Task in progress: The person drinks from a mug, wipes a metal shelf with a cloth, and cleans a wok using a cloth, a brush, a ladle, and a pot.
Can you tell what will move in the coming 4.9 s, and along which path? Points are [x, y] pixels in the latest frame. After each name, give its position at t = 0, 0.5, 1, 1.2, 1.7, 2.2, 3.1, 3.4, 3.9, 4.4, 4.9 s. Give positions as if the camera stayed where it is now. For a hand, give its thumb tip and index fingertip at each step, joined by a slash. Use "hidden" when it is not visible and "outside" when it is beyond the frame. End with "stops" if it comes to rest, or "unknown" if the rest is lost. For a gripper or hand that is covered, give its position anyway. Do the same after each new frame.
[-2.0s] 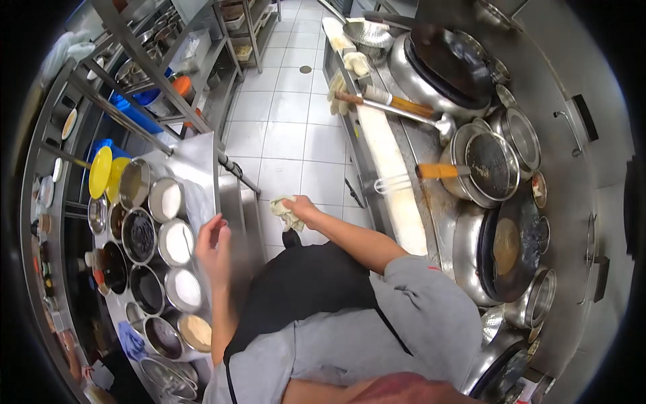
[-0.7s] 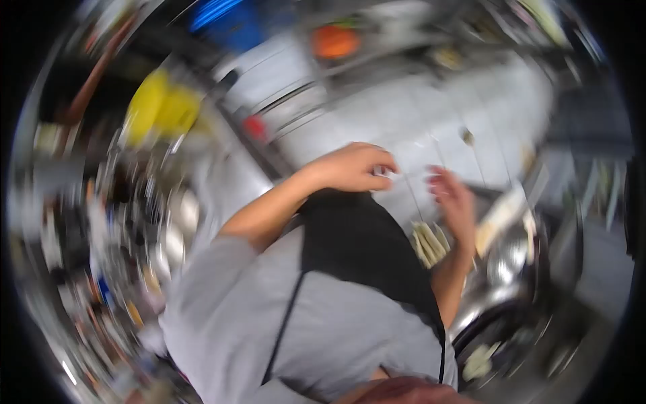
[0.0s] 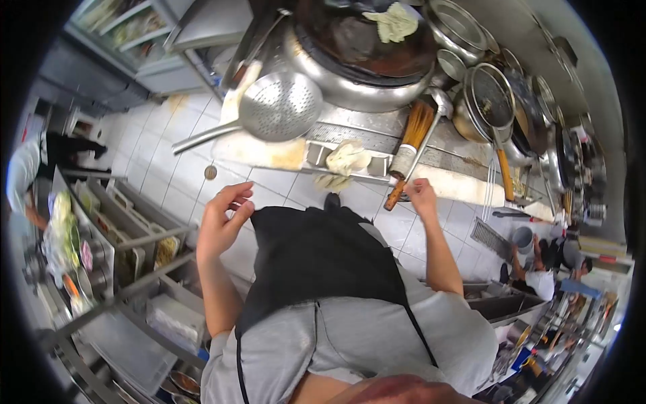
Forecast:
steel ladle with wooden handle: [420, 149] [443, 139] [411, 59] [426, 47] [477, 40] [449, 41] [472, 35] [461, 33] [469, 33] [478, 30] [421, 52]
left hand: [252, 206]/[251, 187] [377, 133]/[384, 119] [343, 118]/[352, 105] [310, 115]/[317, 103] [384, 78]/[384, 63] [385, 71]/[373, 73] [380, 70]/[371, 71] [382, 69]/[371, 71] [382, 69]/[372, 71] [381, 71]/[371, 69] [343, 88]/[345, 63]
right hand: [409, 188]/[418, 180] [420, 185]/[424, 177] [417, 87]/[424, 76] [431, 78]/[438, 68] [481, 38]/[480, 39] [467, 49]/[452, 46] [485, 34]/[487, 36] [484, 44]/[465, 38] [466, 54]/[466, 49] [492, 39]/[486, 35] [437, 85]/[434, 78]

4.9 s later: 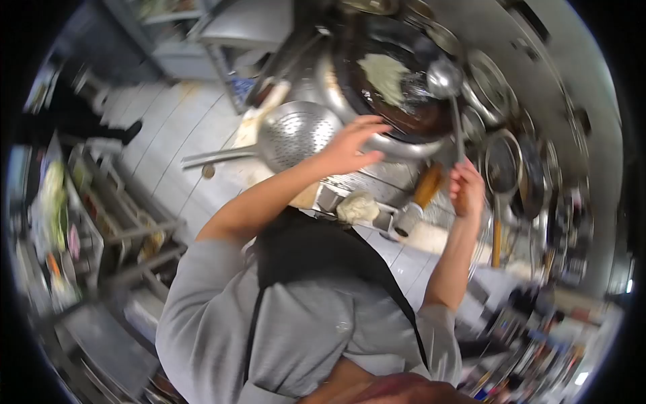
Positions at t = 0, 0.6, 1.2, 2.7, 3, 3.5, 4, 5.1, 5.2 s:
pale green cleaning cloth: [384, 76] [384, 76] [380, 65] [405, 88] [401, 89] [428, 87] [398, 85] [316, 149] [315, 144]
steel ladle with wooden handle: [456, 126] [430, 220] stops
left hand: [377, 154]/[386, 128] [307, 139]/[313, 131] [386, 68]/[388, 67] [415, 72]/[411, 72] [402, 83]/[398, 67] [430, 93]/[425, 76] [380, 73]/[387, 69] [315, 147]/[322, 143] [315, 148]/[323, 141]
right hand: [463, 166]/[461, 156] [407, 253]/[424, 242] [394, 82]/[392, 69] [423, 65]/[424, 75] [411, 97]/[411, 93] [439, 74]/[428, 74] [404, 75]/[393, 77] [329, 208]/[329, 221] [335, 237]/[334, 244]

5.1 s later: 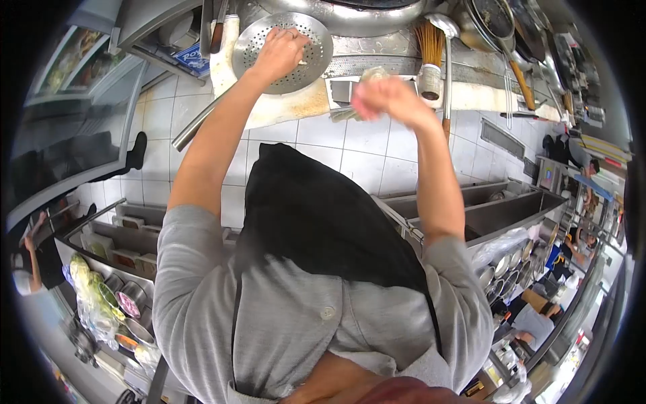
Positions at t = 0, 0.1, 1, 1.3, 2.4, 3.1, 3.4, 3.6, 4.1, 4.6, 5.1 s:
pale green cleaning cloth: [301, 55] [296, 49] [282, 57] stops
bamboo wok brush: [430, 61] [430, 61] [430, 61] [430, 61] [430, 61] [430, 61] [432, 57] [427, 67] [437, 80] [476, 102] [484, 103]
wadded white cloth: [374, 78] [374, 78] [374, 78] [374, 78] [374, 78] [393, 75] [375, 37] outside outside outside outside
yellowish hand towel: [344, 114] [344, 114] [385, 141] [366, 134] [378, 129] [356, 116] stops
left hand: [300, 48]/[306, 40] [302, 45]/[306, 35] [385, 113]/[393, 119] [375, 114]/[383, 125] [398, 150]/[396, 145] [393, 88]/[389, 70] [380, 17]/[385, 21] outside outside outside outside
right hand: [355, 88]/[360, 104] [370, 124]/[373, 133] [393, 108]/[386, 113] [376, 138]/[377, 129] [407, 155]/[392, 151] [454, 101]/[459, 95] [432, 79]/[449, 64] [437, 99]/[447, 79] [449, 121]/[460, 104] [478, 137]/[491, 125] [488, 138]/[500, 126]

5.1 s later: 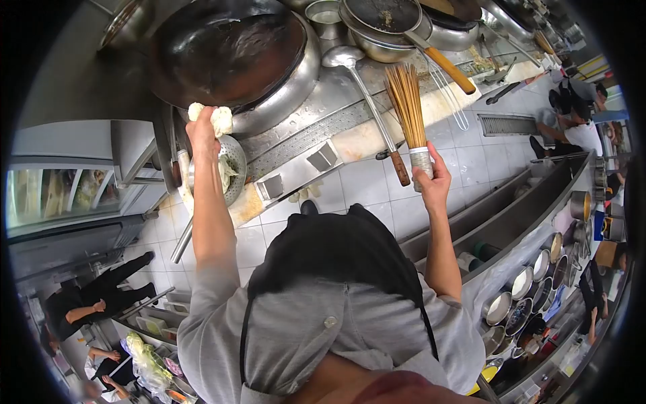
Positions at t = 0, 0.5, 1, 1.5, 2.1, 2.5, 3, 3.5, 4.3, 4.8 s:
large black wok: [227, 53] [224, 49] [225, 29] [239, 17] [240, 40] [235, 54] [238, 66] [235, 60] stops
bamboo wok brush: [411, 123] [429, 118] [432, 132] [432, 139] [417, 134] [412, 136] [350, 134] [332, 43] [214, 91] [233, 84]
wadded white cloth: [214, 118] [218, 115] [210, 106] [213, 109] [211, 123] [212, 122] [228, 104] [235, 106] [182, 212] [208, 164]
left hand: [212, 107]/[214, 105] [216, 104]/[213, 107] [212, 97]/[203, 102] [213, 98]/[200, 101] [210, 113]/[210, 115] [206, 112]/[209, 110] [215, 101]/[215, 102] [224, 98]/[227, 101] [159, 208]/[170, 199] [193, 168]/[206, 153]
right hand: [416, 168]/[428, 143] [429, 171]/[444, 147] [437, 190]/[453, 164] [433, 198]/[448, 171] [423, 191]/[437, 166] [418, 179]/[433, 151] [367, 173]/[373, 149] [332, 105]/[341, 72] [226, 81]/[229, 68] [249, 75]/[253, 63]

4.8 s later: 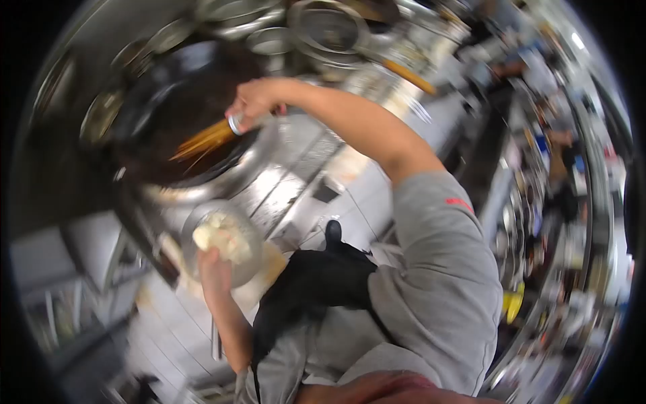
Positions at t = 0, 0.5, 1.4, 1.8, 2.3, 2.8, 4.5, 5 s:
steel ladle with wooden handle: [350, 132] [350, 132] [350, 132] [350, 132] [350, 132] [350, 132] [272, 1] [270, 54]
bamboo wok brush: [210, 138] [332, 132] [324, 141] stops
wadded white cloth: [217, 239] [302, 201] [298, 207] stops
left hand: [214, 250]/[212, 228] [316, 218]/[302, 192] [339, 208]/[324, 191] [348, 203]/[340, 186] [339, 188]/[330, 185] [345, 196]/[332, 183] [326, 333]/[323, 332] [282, 305]/[271, 302]
right hand: [244, 123]/[237, 108] [353, 178]/[362, 160] [449, 235]/[450, 229] [453, 237]/[454, 230] [450, 234]/[452, 230] [450, 235]/[452, 231] outside [319, 53]/[292, 71]

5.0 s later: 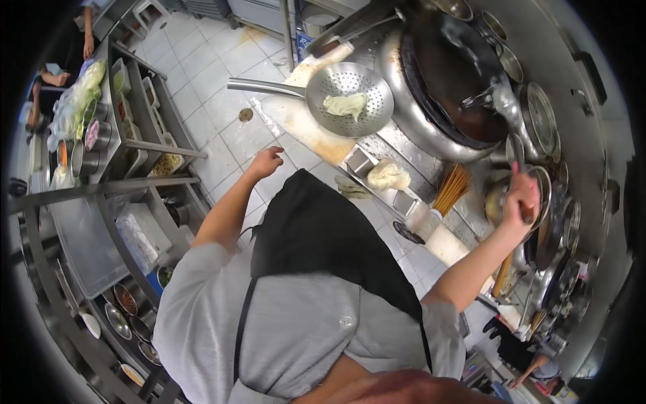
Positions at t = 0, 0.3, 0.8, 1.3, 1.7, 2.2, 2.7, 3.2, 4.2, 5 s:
steel ladle with wooden handle: [517, 146] [516, 150] [545, 142] [544, 144] [504, 146] [545, 144] [554, 139] [514, 148] [548, 146] [549, 149]
left hand: [278, 163]/[280, 152] [250, 191]/[249, 183] [246, 205]/[246, 193] [258, 185]/[257, 177] [261, 175]/[261, 167] [252, 199]/[253, 189] [254, 188]/[254, 180] [259, 182]/[261, 173] [454, 136]/[468, 119] [462, 131]/[449, 124]
right hand: [533, 180]/[517, 162] [508, 185]/[513, 175] [551, 150]/[551, 152] [562, 169]/[552, 154] [505, 183]/[504, 170] [544, 151]/[544, 153] [566, 158]/[564, 156] [515, 186]/[523, 174] [567, 170]/[563, 166] [543, 165]/[542, 164]

